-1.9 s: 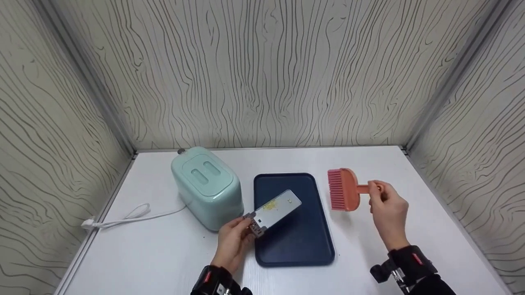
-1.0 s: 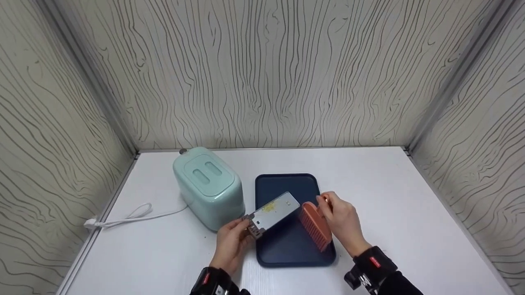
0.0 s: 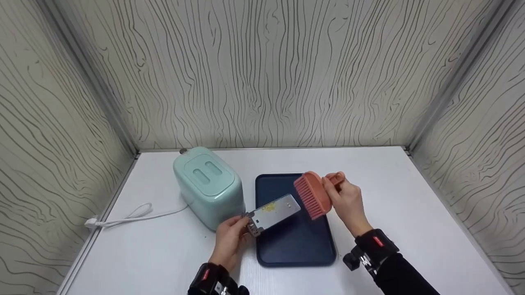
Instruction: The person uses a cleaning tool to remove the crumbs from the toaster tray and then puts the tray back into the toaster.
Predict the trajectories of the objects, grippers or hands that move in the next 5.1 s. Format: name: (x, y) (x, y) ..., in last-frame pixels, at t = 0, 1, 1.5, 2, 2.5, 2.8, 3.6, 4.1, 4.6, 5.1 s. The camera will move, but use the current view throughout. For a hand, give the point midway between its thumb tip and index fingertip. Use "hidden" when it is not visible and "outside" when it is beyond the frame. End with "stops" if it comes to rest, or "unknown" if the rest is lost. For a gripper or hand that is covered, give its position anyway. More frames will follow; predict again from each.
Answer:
orange hand brush with pink bristles: (316, 194) (271, 192) (275, 193) (293, 188) (303, 186) (307, 186) (305, 183) (275, 195) (273, 201) (285, 199)
metal toaster crumb tray: (273, 214) (277, 222) (279, 223) (277, 222) (276, 222) (275, 223) (278, 221) (278, 224) (278, 226) (274, 228)
right hand: (331, 188) (291, 183) (291, 184) (310, 181) (319, 180) (323, 180) (324, 177) (296, 185) (292, 191) (303, 190)

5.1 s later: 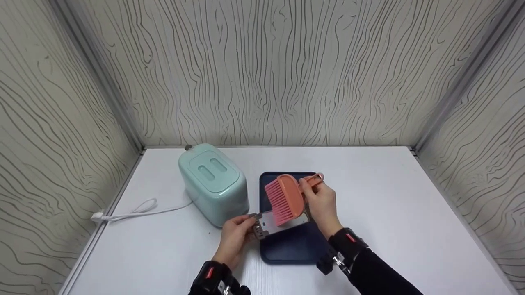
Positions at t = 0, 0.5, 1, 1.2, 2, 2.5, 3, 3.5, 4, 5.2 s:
orange hand brush with pink bristles: (289, 197) (303, 195) (312, 194) (314, 195) (312, 189) (281, 200) (275, 209) (283, 209) (296, 206) (316, 202)
metal toaster crumb tray: (278, 225) (278, 221) (277, 220) (278, 220) (278, 220) (279, 226) (258, 231) (263, 226) (271, 222) (275, 218)
right hand: (307, 189) (320, 187) (329, 186) (331, 187) (330, 183) (300, 189) (292, 196) (300, 199) (314, 198) (333, 196)

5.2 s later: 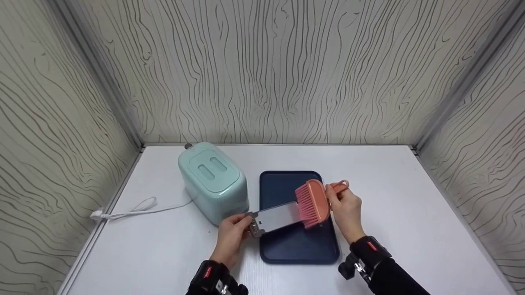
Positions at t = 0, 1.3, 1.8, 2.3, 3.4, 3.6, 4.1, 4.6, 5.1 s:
orange hand brush with pink bristles: (317, 202) (321, 192) (315, 195) (320, 203) (330, 213) (331, 212) (329, 199) (303, 189) (276, 194)
right hand: (334, 196) (345, 192) (337, 196) (345, 202) (357, 210) (358, 209) (352, 198) (324, 187) (295, 187)

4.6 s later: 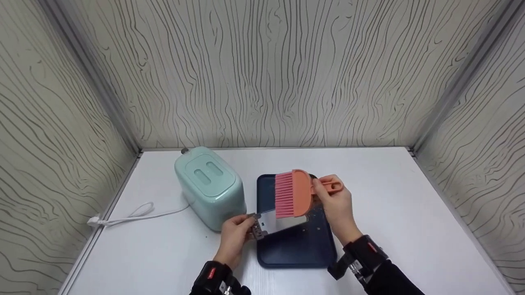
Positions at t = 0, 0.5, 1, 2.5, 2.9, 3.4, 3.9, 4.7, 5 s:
orange hand brush with pink bristles: (299, 193) (272, 198) (281, 198) (314, 194) (318, 194) (303, 189) (278, 199) (280, 202) (290, 201)
right hand: (320, 190) (290, 190) (298, 190) (328, 190) (331, 189) (322, 184) (297, 191) (297, 194) (307, 192)

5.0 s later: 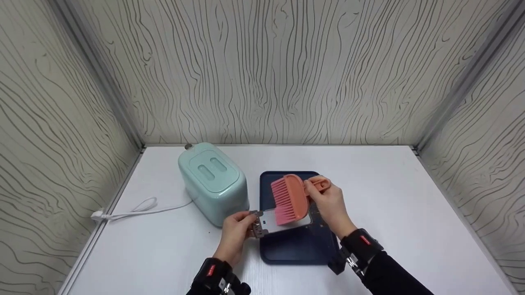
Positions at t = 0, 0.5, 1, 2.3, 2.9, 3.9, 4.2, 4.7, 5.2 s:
orange hand brush with pink bristles: (294, 197) (311, 194) (319, 194) (290, 207) (284, 214) (315, 208) (322, 207) (323, 206) (325, 201)
metal toaster crumb tray: (281, 223) (279, 219) (279, 219) (266, 223) (259, 230) (278, 219) stops
right hand: (311, 190) (328, 189) (336, 188) (308, 197) (300, 203) (331, 199) (338, 199) (341, 199) (348, 197)

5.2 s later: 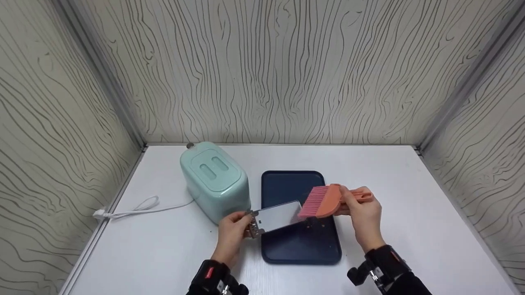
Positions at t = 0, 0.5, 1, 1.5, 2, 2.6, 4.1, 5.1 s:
orange hand brush with pink bristles: (327, 201) (316, 197) (316, 203) (319, 211) (323, 216) (328, 214) (279, 196) (300, 195)
right hand: (350, 197) (339, 197) (340, 202) (344, 208) (350, 213) (357, 211) (301, 189) (319, 190)

